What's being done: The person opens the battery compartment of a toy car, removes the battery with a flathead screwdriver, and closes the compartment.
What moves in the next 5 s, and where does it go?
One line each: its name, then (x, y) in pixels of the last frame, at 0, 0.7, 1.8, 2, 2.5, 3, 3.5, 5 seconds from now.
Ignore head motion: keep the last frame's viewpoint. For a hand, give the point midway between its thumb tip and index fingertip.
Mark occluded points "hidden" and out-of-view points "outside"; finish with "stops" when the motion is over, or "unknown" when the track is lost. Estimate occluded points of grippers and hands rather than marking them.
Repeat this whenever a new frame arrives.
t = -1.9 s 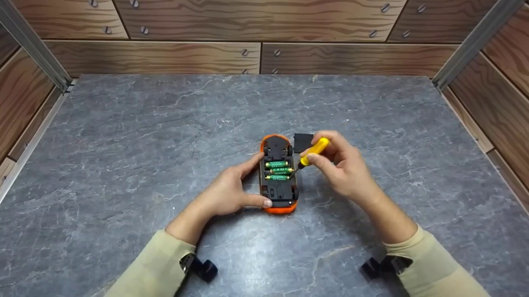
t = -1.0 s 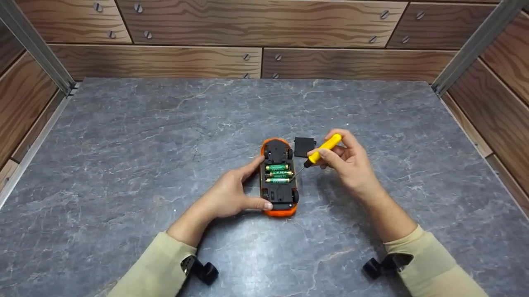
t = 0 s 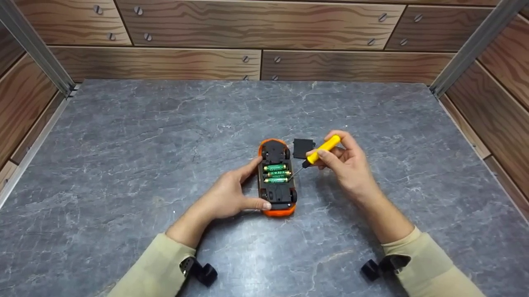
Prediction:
yellow-handled screwdriver: (317, 154) (318, 154) (319, 153) (319, 152) (322, 153) (326, 154) (343, 140) (338, 139)
right hand: (327, 151) (328, 152) (329, 150) (329, 150) (331, 151) (337, 153) (357, 143) (350, 144)

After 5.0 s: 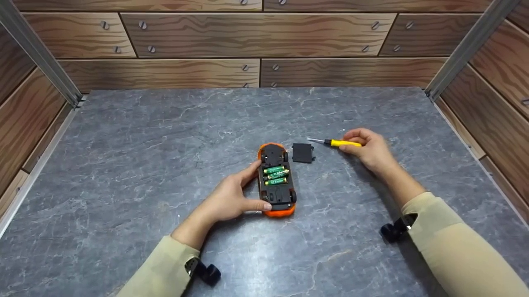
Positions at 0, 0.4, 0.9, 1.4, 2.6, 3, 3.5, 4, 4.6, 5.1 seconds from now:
left hand: (274, 185) (274, 185) (274, 185) (274, 185) (279, 210) unknown
right hand: (347, 147) (346, 148) (345, 148) (346, 146) (303, 168) (301, 168) (301, 169) (305, 174) (310, 182) (313, 187)

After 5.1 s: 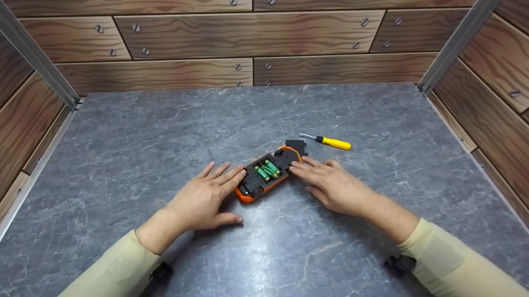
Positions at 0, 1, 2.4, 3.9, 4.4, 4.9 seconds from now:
left hand: (253, 197) (256, 188) (255, 178) stops
right hand: (305, 182) (307, 191) (293, 164) (283, 172) stops

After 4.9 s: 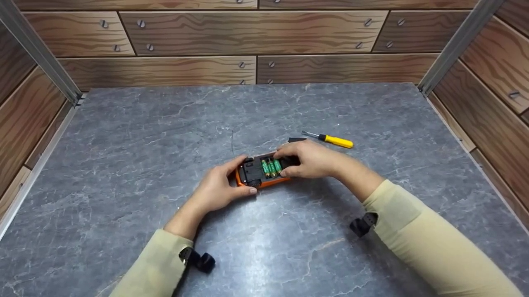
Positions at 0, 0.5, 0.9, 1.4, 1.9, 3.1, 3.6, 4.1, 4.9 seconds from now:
green AA battery: (278, 166) (278, 166) (278, 165) (279, 167) (279, 167) (320, 152) (323, 159) (322, 164) (321, 164)
right hand: (285, 170) (285, 170) (285, 171) (285, 172) (285, 173) (325, 157) (329, 165) stops

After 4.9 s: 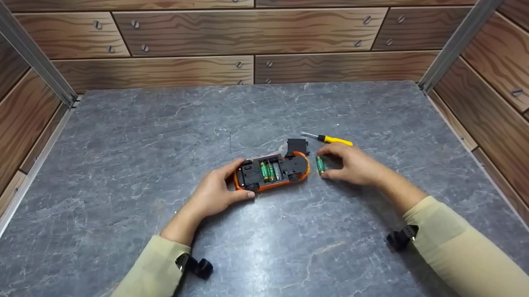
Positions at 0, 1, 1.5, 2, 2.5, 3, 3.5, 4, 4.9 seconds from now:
green AA battery: (270, 172) (270, 172) (270, 172) (270, 172) (271, 171) (270, 171) (271, 171) (271, 171) (288, 159)
right hand: (326, 168) (320, 157) (293, 164) (282, 173) (279, 176) (277, 176) (277, 177) (277, 177) (293, 163)

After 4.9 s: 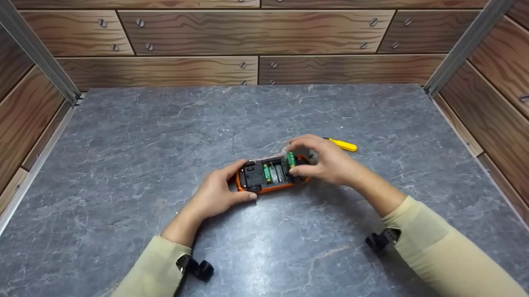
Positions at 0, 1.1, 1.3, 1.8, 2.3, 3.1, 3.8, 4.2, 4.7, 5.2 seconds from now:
green AA battery: (292, 161) (332, 164) stops
right hand: (297, 166) (336, 169) (337, 170) (337, 172) (334, 173) (334, 171) (317, 161) (291, 168) (278, 174) (274, 177)

